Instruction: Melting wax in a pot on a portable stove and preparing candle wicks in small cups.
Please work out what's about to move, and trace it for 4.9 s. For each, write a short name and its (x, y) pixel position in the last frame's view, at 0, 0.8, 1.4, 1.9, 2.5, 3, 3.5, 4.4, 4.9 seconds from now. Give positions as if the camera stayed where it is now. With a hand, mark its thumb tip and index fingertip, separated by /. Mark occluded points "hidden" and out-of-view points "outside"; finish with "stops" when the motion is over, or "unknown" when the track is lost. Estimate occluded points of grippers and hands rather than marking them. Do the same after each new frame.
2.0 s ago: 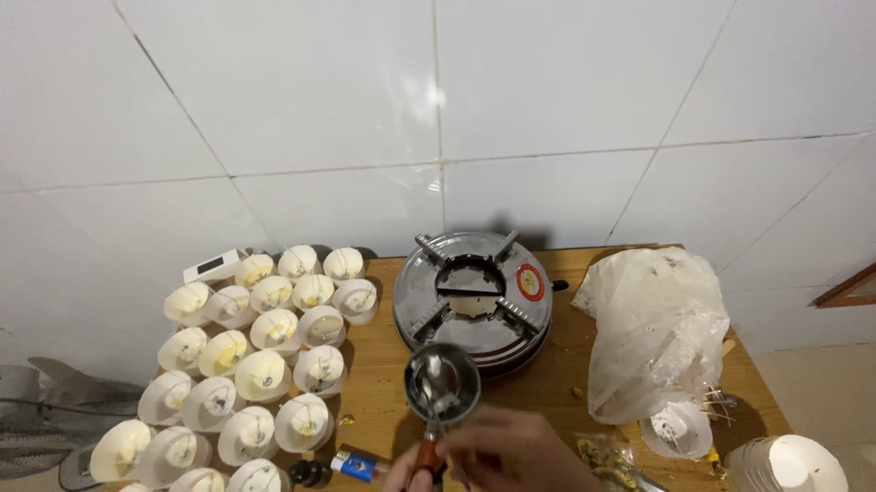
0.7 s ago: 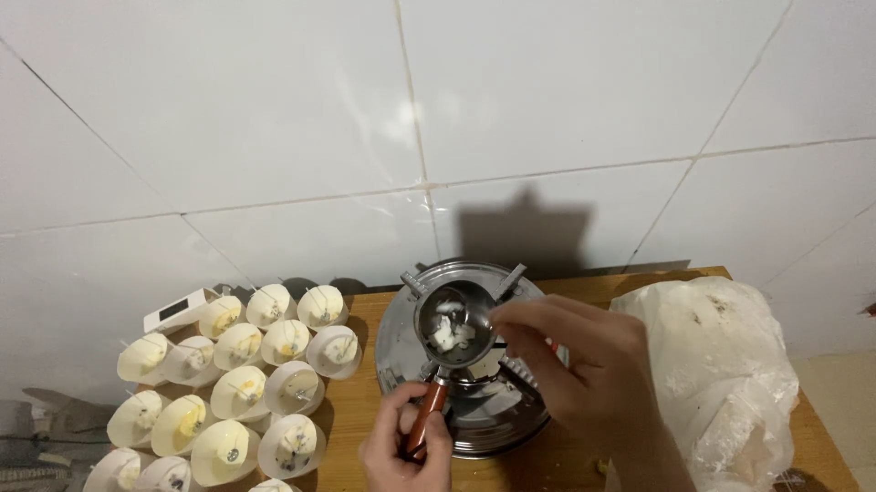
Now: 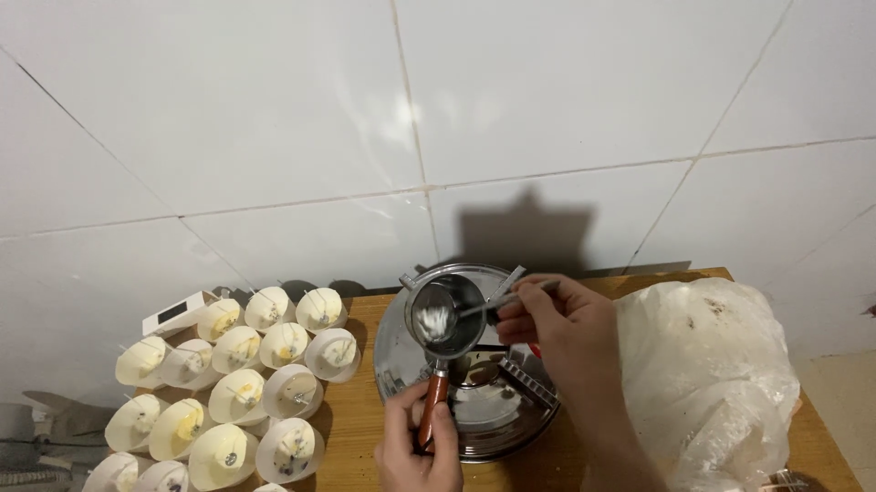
small steel melting pot with wooden handle: (446, 317) (443, 319) (437, 318) (430, 318) (432, 318) (456, 325) (454, 326) (438, 324) (429, 323)
small metal stirring spoon: (495, 302) (493, 309) (479, 304) (483, 306) (496, 293) (500, 299) (494, 307) (486, 298) (479, 310)
right hand: (524, 287)/(511, 294) (520, 290)/(507, 298) (499, 306)/(486, 306) (510, 290)/(497, 299) (524, 279)/(509, 283) (525, 299)/(509, 297) (518, 306)/(502, 305) (520, 293)/(502, 292) (509, 293)/(494, 301)

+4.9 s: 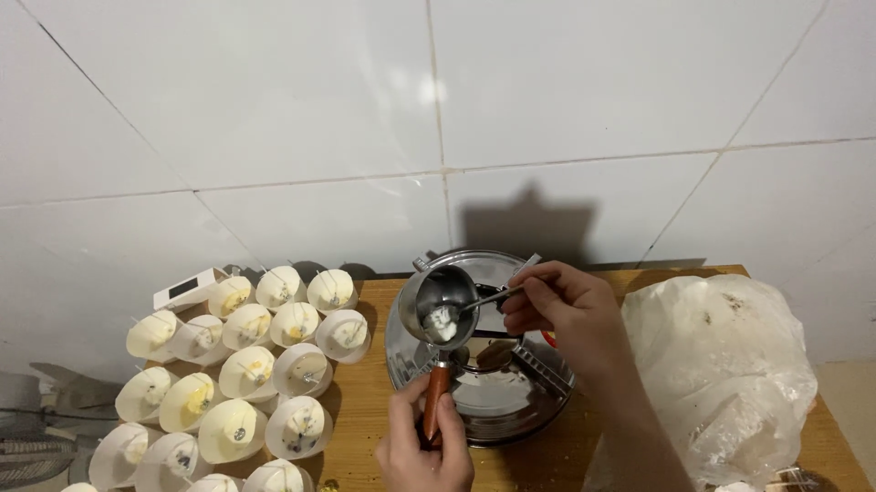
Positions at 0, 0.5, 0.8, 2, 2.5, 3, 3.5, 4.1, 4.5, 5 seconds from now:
small steel melting pot with wooden handle: (443, 307) (449, 309) (451, 309) (446, 308) (444, 308) (457, 311) (479, 317) (463, 302) (484, 318) (470, 314)
small metal stirring spoon: (495, 297) (507, 281) (505, 288) (500, 284) (494, 301) (495, 301) (518, 294) (516, 290) (518, 294) (522, 303)
left hand: (444, 395)/(433, 381) (446, 395)/(438, 385) (446, 395)/(439, 384) (444, 395)/(433, 381) (443, 398)/(433, 383) (447, 393)/(445, 387) (456, 392)/(461, 387) (448, 388)/(452, 374) (474, 394)/(469, 390) (471, 404)/(461, 385)
right hand: (527, 281)/(511, 288) (543, 266)/(525, 269) (538, 285)/(518, 291) (538, 275)/(519, 280) (522, 297)/(505, 308) (525, 296)/(509, 300) (548, 298)/(530, 292) (552, 294)/(529, 293) (548, 297)/(527, 293) (556, 274)/(543, 291)

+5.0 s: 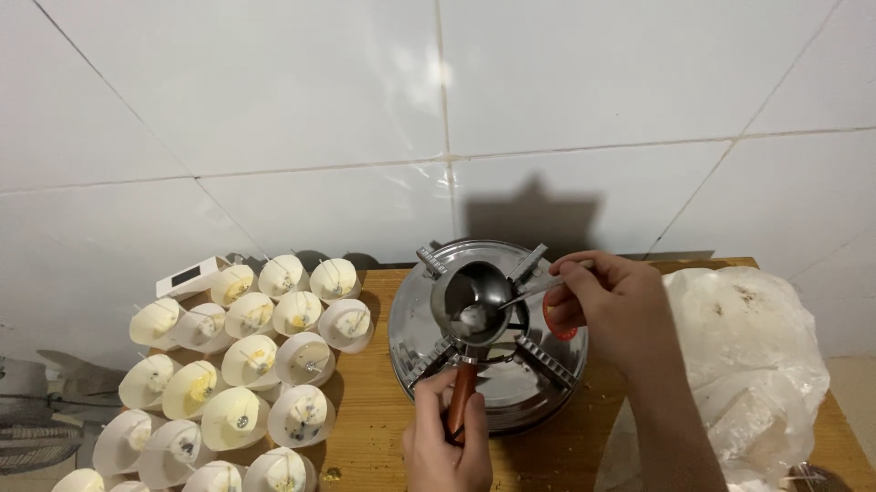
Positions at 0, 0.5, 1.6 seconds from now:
small metal stirring spoon: (527, 294) (528, 271) (513, 294)
right hand: (562, 265)/(549, 282) (573, 251)/(555, 258) (549, 267)/(537, 280)

